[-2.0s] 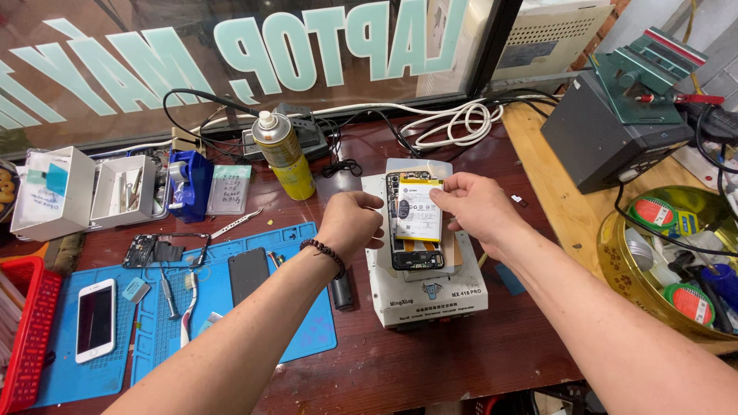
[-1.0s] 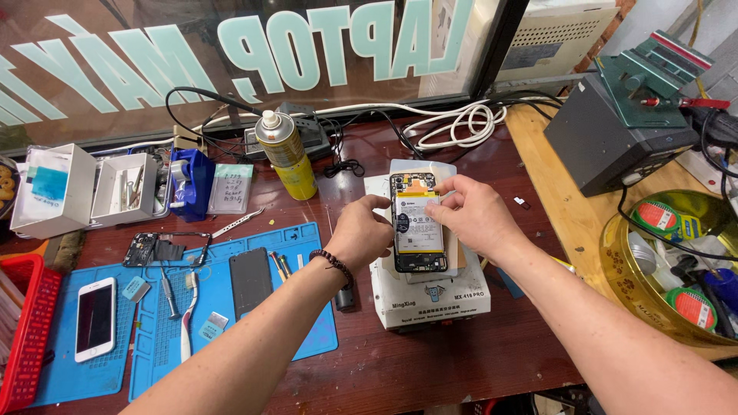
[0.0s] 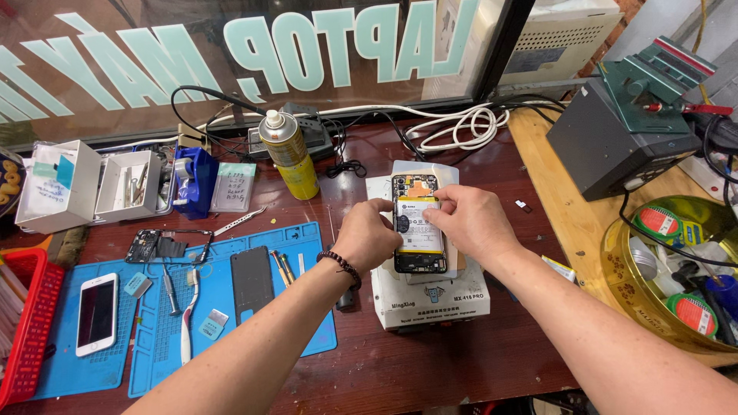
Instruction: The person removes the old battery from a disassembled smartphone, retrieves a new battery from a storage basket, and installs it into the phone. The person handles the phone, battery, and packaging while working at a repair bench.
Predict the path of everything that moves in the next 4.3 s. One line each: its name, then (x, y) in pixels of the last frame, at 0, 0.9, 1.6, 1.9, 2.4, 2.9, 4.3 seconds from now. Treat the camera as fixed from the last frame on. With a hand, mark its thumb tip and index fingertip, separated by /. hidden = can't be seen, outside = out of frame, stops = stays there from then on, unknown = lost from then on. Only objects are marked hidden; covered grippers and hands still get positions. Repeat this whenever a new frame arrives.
white phone battery with yellow edges: (419, 226) (419, 227) (419, 227) (419, 227) (419, 226) (420, 227) (430, 198)
left hand: (398, 241)/(391, 208) (399, 244)/(391, 208) (398, 244)/(392, 208) (398, 244)/(393, 209) (402, 242)/(393, 204) (421, 250)/(393, 203) (433, 265)/(400, 211)
right hand: (426, 215)/(437, 203) (426, 218)/(437, 199) (425, 218)/(437, 200) (429, 216)/(438, 199) (432, 214)/(438, 198) (435, 212)/(437, 194) (447, 176)/(443, 173)

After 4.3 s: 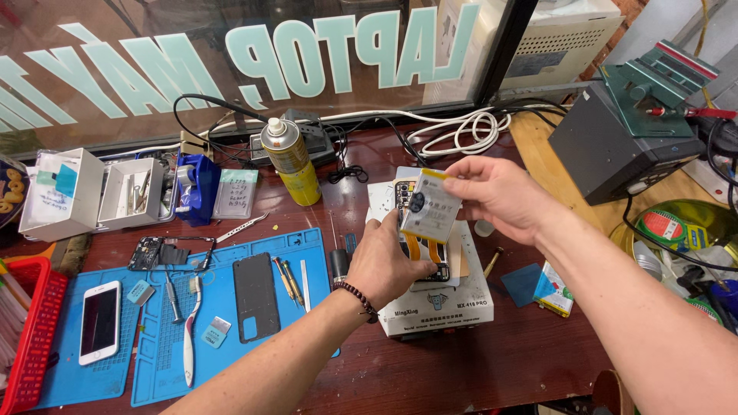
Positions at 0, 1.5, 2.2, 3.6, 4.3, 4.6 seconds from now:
white phone battery with yellow edges: (431, 205) (397, 225) (402, 229) (427, 232) stops
left hand: (435, 273)/(401, 218) (393, 214)/(402, 209) (400, 218)/(400, 213) (424, 231)/(399, 211) stops
right hand: (449, 183)/(445, 179) (428, 198)/(418, 196) (428, 199)/(424, 208) (451, 209)/(444, 201) (445, 211)/(432, 201) (446, 213)/(431, 202)

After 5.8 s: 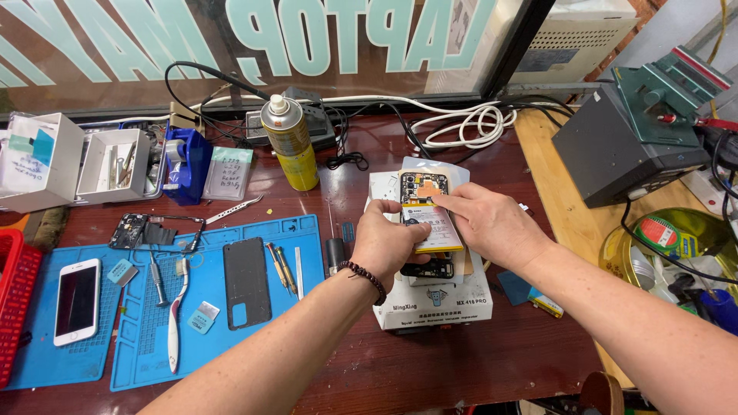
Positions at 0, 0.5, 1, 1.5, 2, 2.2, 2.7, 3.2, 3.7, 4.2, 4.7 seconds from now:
left hand: (428, 227)/(402, 209) (429, 229)/(402, 207) (424, 230)/(401, 204) (423, 229)/(400, 202) (423, 229)/(402, 202) (422, 227)/(406, 203) (404, 231)/(399, 204) (406, 236)/(394, 212) (407, 234)/(394, 212) (406, 232)/(398, 214) (406, 248)/(397, 216)
right hand: (450, 214)/(435, 198) (457, 214)/(428, 195) (449, 208)/(430, 192) (443, 261)/(447, 195) (439, 260)/(448, 192) (440, 257)/(446, 203) (440, 258)/(443, 213) stops

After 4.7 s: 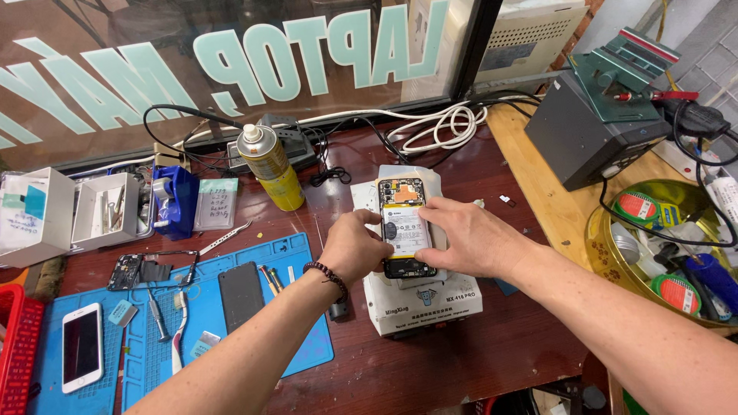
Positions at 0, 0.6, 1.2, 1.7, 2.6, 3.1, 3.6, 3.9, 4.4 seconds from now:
left hand: (390, 252)/(379, 222) (397, 235)/(384, 235) (401, 225)/(384, 233) (404, 206)/(369, 211) (411, 208)/(387, 215) (398, 221)/(388, 224) (396, 219)/(378, 192) (397, 230)/(415, 203) (398, 224)/(412, 202)
right hand: (422, 257)/(419, 212) (421, 226)/(443, 186) (417, 210)/(429, 175) (416, 220)/(414, 206) (416, 217)/(422, 206) (420, 218)/(415, 204) (432, 210)/(437, 191) (439, 199)/(436, 197) (427, 196)/(420, 179)

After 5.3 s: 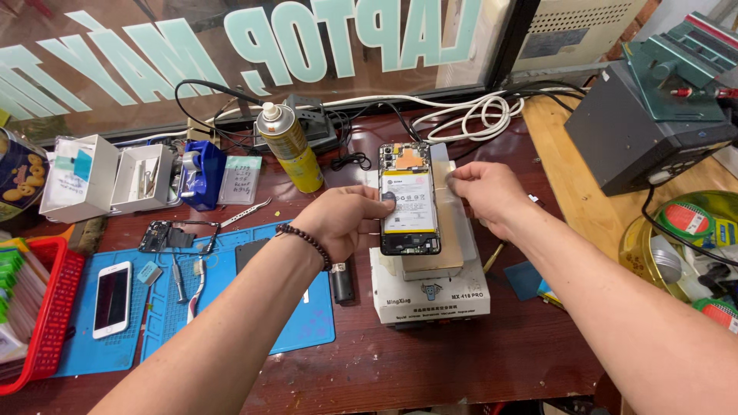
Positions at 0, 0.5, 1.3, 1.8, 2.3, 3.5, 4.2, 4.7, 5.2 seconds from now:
white phone battery with yellow edges: (408, 203) (419, 215) (421, 217) (424, 219) stops
opened black smartphone with exposed circuits: (408, 199) (418, 210) (420, 213) (423, 215) stops
left hand: (391, 202)/(387, 203) (410, 221)/(393, 218) (414, 232)/(395, 231) (418, 233)/(398, 233) (418, 233)/(411, 198) (419, 237)/(429, 195) (422, 237)/(432, 194) (423, 236)/(431, 195) (420, 233)/(412, 196)
right hand: (446, 181)/(443, 182) (441, 200)/(455, 182) (435, 231)/(459, 181) (455, 254)/(465, 202) (444, 196)/(446, 182) (444, 189)/(450, 186) (445, 180)/(447, 180) (438, 185)/(444, 178) (446, 175)/(446, 170)

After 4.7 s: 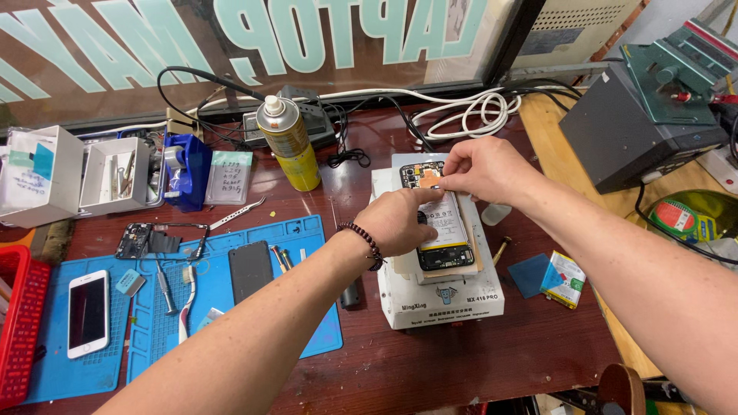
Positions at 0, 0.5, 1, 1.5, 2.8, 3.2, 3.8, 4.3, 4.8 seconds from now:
left hand: (432, 238)/(438, 195) (431, 235)/(420, 197) (430, 236)/(417, 191) (429, 238)/(416, 191) (425, 242)/(408, 189) stops
right hand: (444, 184)/(450, 178) (452, 175)/(451, 169) (448, 195)/(447, 188) (448, 196)/(449, 183) (459, 255)/(453, 237) (458, 251)/(450, 236) (461, 250)/(449, 232) (459, 249)/(445, 232) (450, 230)/(448, 216)

